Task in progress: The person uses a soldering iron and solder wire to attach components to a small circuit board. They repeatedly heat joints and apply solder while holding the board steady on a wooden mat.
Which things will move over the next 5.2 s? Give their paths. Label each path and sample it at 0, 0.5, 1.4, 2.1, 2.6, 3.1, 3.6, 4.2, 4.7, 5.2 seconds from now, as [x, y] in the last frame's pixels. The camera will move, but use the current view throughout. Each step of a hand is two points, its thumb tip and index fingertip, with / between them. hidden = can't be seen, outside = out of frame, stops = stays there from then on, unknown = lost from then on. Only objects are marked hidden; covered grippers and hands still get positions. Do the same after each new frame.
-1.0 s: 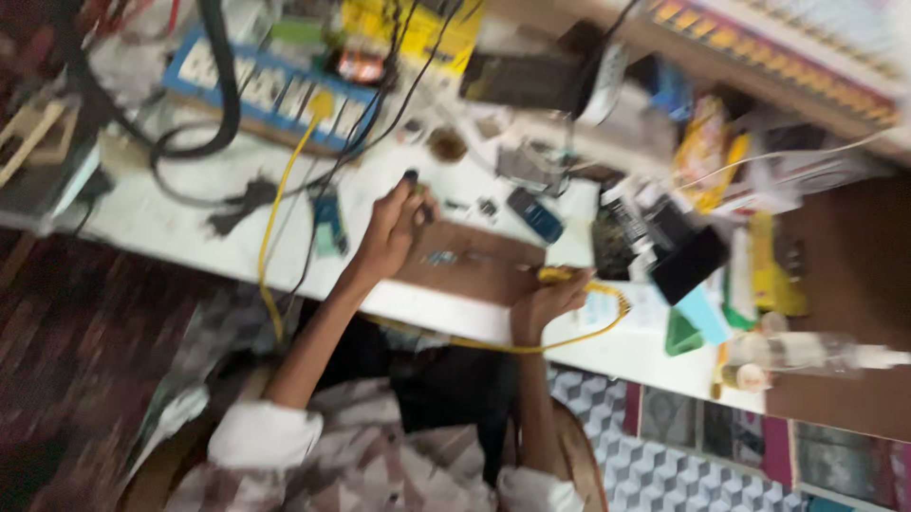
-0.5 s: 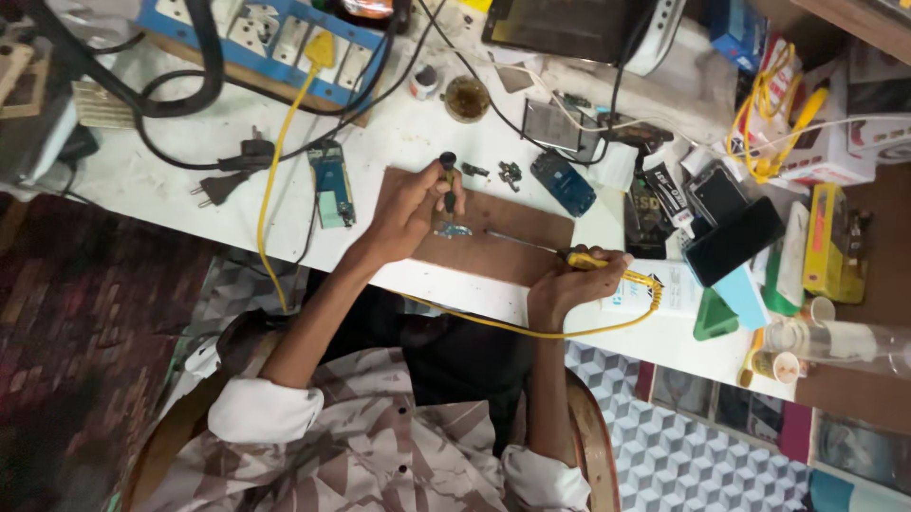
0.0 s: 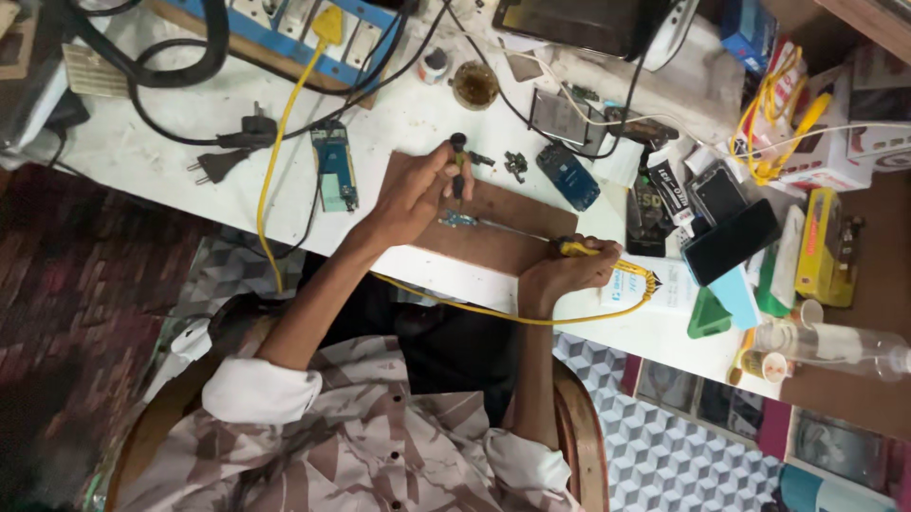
yellow soldering iron: [569, 247] [565, 246] [562, 243] [561, 233] [528, 213] [522, 209] [515, 213] [511, 197] [530, 200] [583, 207]
left hand: [452, 166]/[467, 176] [447, 177]/[465, 176] [444, 187]/[461, 189] [447, 186]/[462, 194] [453, 181]/[463, 189] [456, 184]/[464, 187] [454, 185]/[463, 183] [446, 182]/[459, 185] stops
right hand: [618, 248]/[594, 252] [614, 246]/[584, 249] [614, 241]/[580, 244] [617, 222]/[571, 229] [554, 189]/[538, 210] [535, 198]/[527, 203] [515, 197]/[517, 207] [497, 203]/[521, 211] [514, 203]/[538, 207] [584, 206]/[586, 200]

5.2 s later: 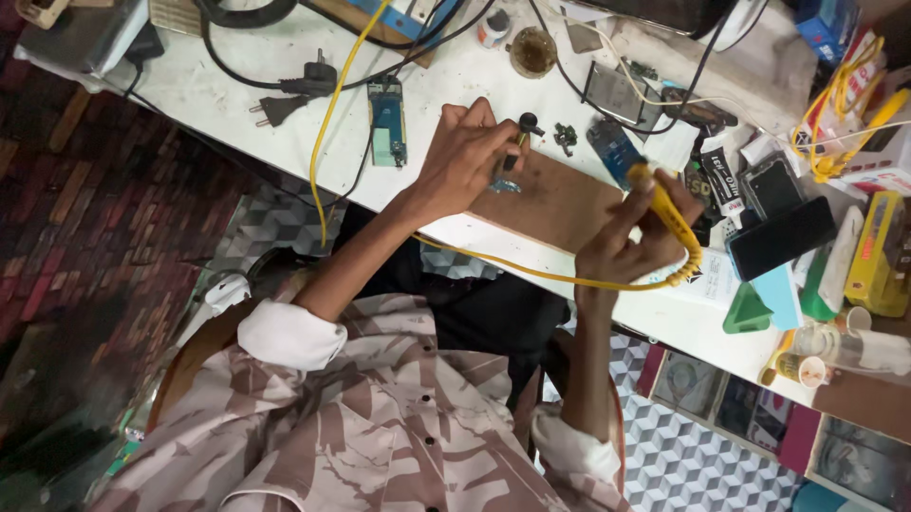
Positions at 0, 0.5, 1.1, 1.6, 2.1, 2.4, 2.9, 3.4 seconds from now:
yellow soldering iron: [645, 182] [600, 107] [588, 106] [615, 131] [666, 215] [618, 227] [606, 224] [607, 223]
left hand: [498, 150]/[513, 151] [503, 152]/[514, 154] [504, 151]/[510, 161] [499, 155]/[509, 162] [490, 157]/[508, 161] [498, 159]/[502, 167] [493, 159]/[506, 163] [494, 159]/[511, 163]
right hand: [647, 180]/[648, 175] [604, 116]/[604, 100] [589, 115]/[595, 96] [642, 148]/[633, 134] [699, 229]/[659, 224] [663, 230]/[635, 227] [655, 220]/[623, 221] [656, 222]/[623, 221]

